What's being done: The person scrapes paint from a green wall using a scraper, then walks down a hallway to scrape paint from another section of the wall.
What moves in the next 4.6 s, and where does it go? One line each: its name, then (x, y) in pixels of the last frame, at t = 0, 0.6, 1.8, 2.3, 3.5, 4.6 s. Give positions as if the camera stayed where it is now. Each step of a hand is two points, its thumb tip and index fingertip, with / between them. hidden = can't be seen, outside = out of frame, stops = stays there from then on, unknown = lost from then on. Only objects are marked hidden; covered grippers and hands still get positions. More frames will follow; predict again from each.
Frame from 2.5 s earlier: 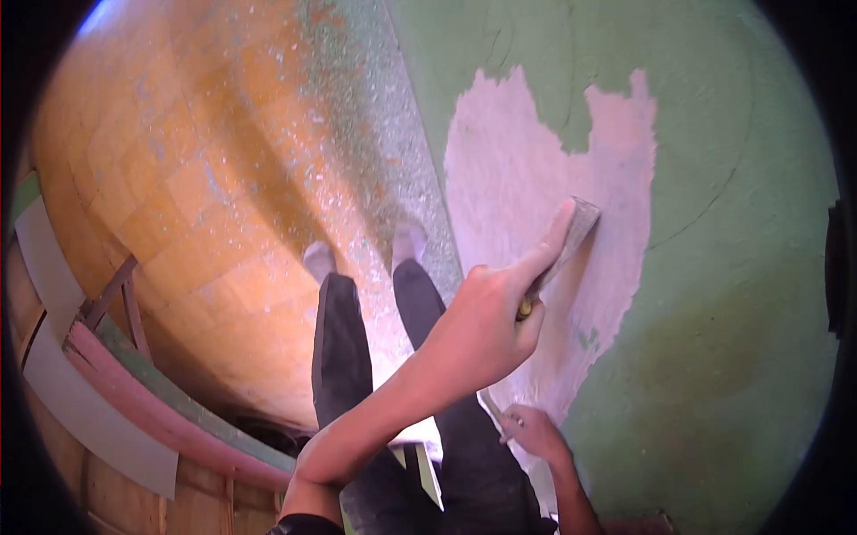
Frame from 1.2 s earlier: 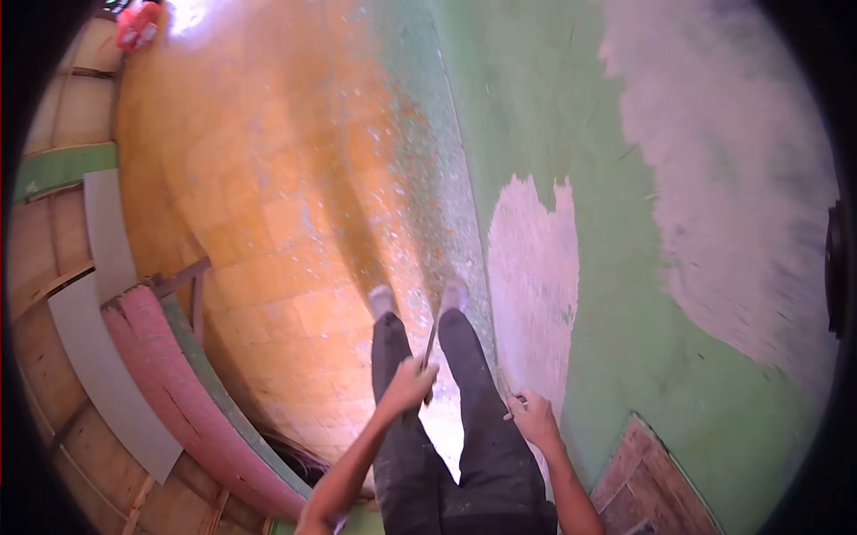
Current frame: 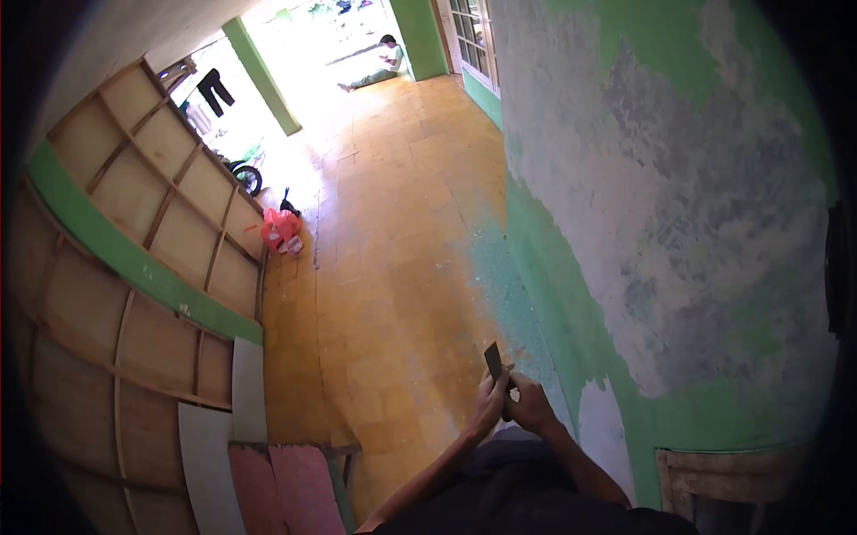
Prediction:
wide scraper with black and yellow handle: (498, 374) (537, 447) (588, 365) (590, 371) (590, 363) (594, 373)
slim scraper with gray handle: (508, 405) (456, 263) (567, 271) (564, 277) stops
left hand: (503, 372)/(512, 370) (456, 268)/(469, 261) (568, 274)/(571, 284) stops
right hand: (497, 394)/(501, 384) (543, 439)/(534, 442) (585, 361)/(598, 376) (583, 367)/(601, 380) (585, 363)/(602, 376) (588, 376)/(605, 387)

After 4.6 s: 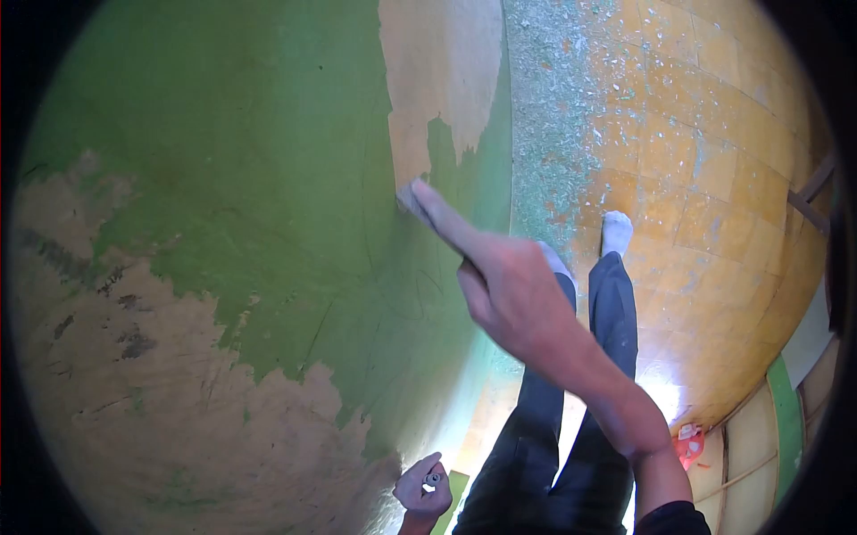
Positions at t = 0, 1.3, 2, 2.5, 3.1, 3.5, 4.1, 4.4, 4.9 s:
wide scraper with black and yellow handle: (455, 247) (449, 82) (444, 17) (444, 15) (534, 44) outside outside outside outside
slim scraper with gray handle: (433, 479) (430, 480) (435, 475) (435, 474) (438, 466) (471, 444) (417, 403) stops
left hand: (435, 466)/(433, 452) (441, 461)/(443, 449) (439, 458)/(439, 441) (440, 456)/(442, 446) (440, 458)/(441, 444) (476, 426)/(477, 405) (428, 380)/(427, 351) (432, 380)/(430, 347) (431, 373)/(431, 346)
right hand: (480, 236)/(421, 161) (468, 104)/(405, 22) (464, 32)/outside (458, 28)/outside (518, 52)/outside outside (478, 1)/outside (500, 21)/outside (497, 9)/outside

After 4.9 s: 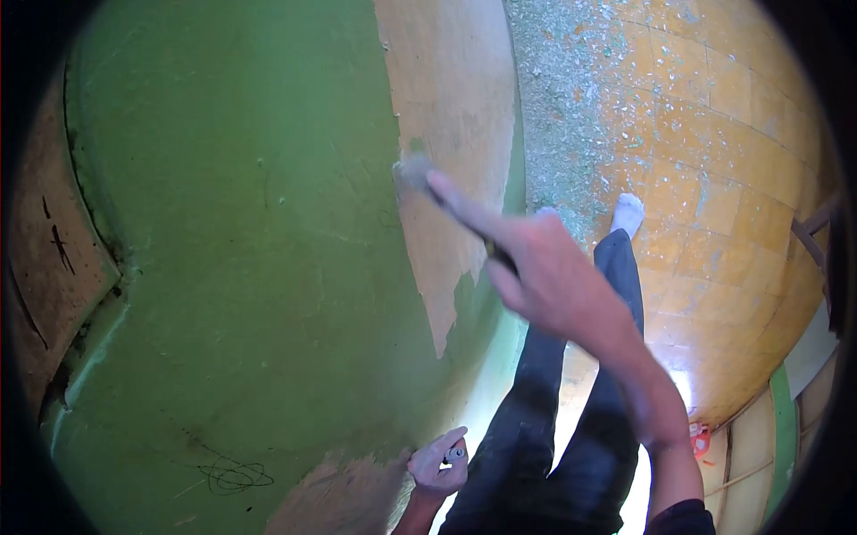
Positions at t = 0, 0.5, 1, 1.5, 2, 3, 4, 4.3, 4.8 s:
wide scraper with black and yellow handle: (475, 233) (479, 255) (473, 261) (475, 238) (469, 196) (461, 154) (472, 179) (466, 161) (463, 116)
right hand: (506, 261)/(441, 176) (505, 272)/(440, 187) (503, 271)/(436, 187) (501, 256)/(432, 164) (499, 228)/(431, 135) (493, 183)/(415, 95) (507, 208)/(431, 113) (496, 193)/(427, 102) (495, 150)/(412, 53)

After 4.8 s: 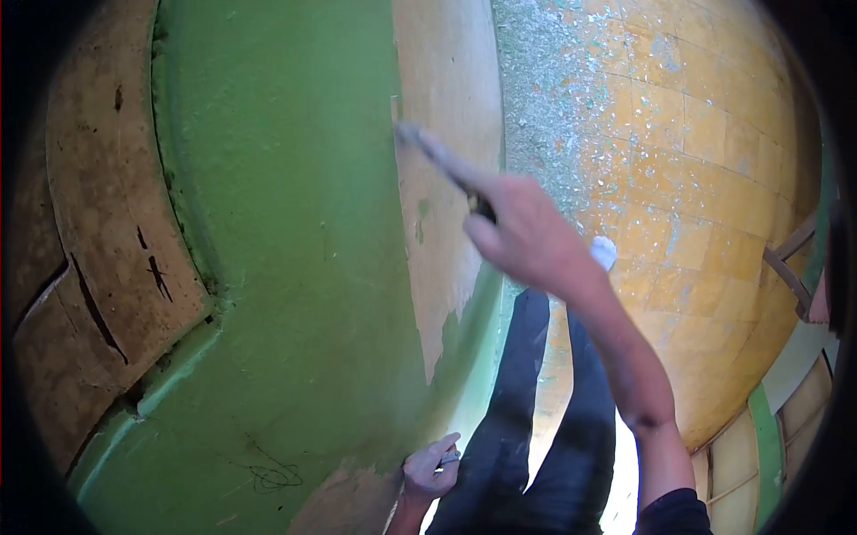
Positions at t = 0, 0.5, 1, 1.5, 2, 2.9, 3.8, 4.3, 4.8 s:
wide scraper with black and yellow handle: (466, 189) (462, 135) (463, 139) (464, 148) (551, 137) (449, 107) (438, 6) (441, 23) outside
slim scraper with gray handle: (449, 459) (450, 457) (449, 457) (449, 458) (449, 441) (447, 388) stops
left hand: (453, 449)/(456, 438) (451, 444)/(455, 433) (452, 442)/(455, 432) (449, 446)/(454, 433) (453, 437)/(456, 416) (447, 371)/(449, 350) (455, 366)/(455, 336) (450, 369)/(451, 339) (451, 373)/(455, 346)
right hand: (488, 217)/(430, 131) (482, 178)/(428, 98) (493, 171)/(431, 97) (476, 153)/(409, 66) (537, 144)/(530, 88) (465, 132)/(412, 63) (451, 32)/outside (451, 38)/outside (437, 6)/outside

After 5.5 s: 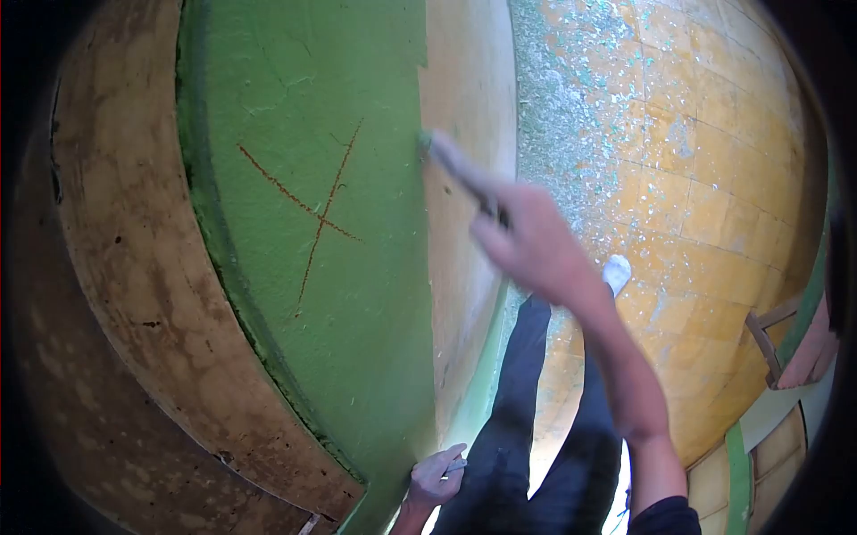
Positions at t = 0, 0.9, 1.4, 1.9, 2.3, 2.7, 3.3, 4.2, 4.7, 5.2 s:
wide scraper with black and yellow handle: (481, 198) (492, 165) (620, 129) (479, 139) (483, 85) (465, 24) (473, 59) (477, 73) (473, 27) outside
slim scraper with gray handle: (455, 467) (454, 466) (453, 450) (459, 383) (460, 375) (470, 365) (470, 349) (467, 343) stops
left hand: (455, 457)/(462, 446) (456, 457)/(462, 445) (452, 451)/(457, 432) (465, 357)/(463, 336) (466, 344)/(468, 323) (474, 338)/(474, 309) (482, 321)/(478, 291) (482, 315)/(477, 287) stops
right hand: (480, 209)/(438, 133) (494, 152)/(445, 83) (609, 98)/(601, 77) (505, 167)/(454, 89) (503, 111)/(447, 47) (481, 56)/outside (486, 71)/(444, 16) (493, 78)/(446, 15) (488, 41)/outside outside

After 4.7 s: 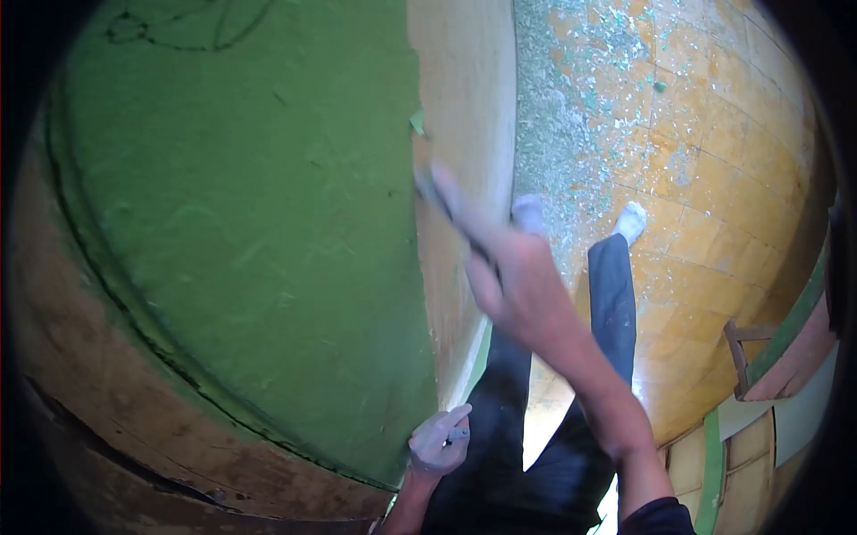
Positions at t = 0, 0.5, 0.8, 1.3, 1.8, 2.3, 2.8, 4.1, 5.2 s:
wide scraper with black and yellow handle: (473, 241) (471, 79) (476, 125) (480, 148) (470, 182) outside (480, 102) (501, 17) (711, 352)
slim scraper with gray handle: (455, 435) (458, 432) (458, 431) (455, 432) (456, 432) (458, 427) (455, 434) (455, 429) (473, 389)
left hand: (466, 416)/(464, 405) (467, 414)/(465, 403) (465, 413)/(465, 403) (464, 415)/(464, 403) (466, 414)/(465, 402) (465, 413)/(465, 400) (462, 416)/(465, 400) (463, 416)/(470, 403) (478, 385)/(481, 362)
right hand: (485, 254)/(443, 178) (488, 153)/(429, 59) (500, 185)/(438, 99) (493, 154)/(429, 58) (478, 161)/(426, 71) outside (485, 82)/(418, 7) (486, 15)/outside (710, 335)/(713, 317)

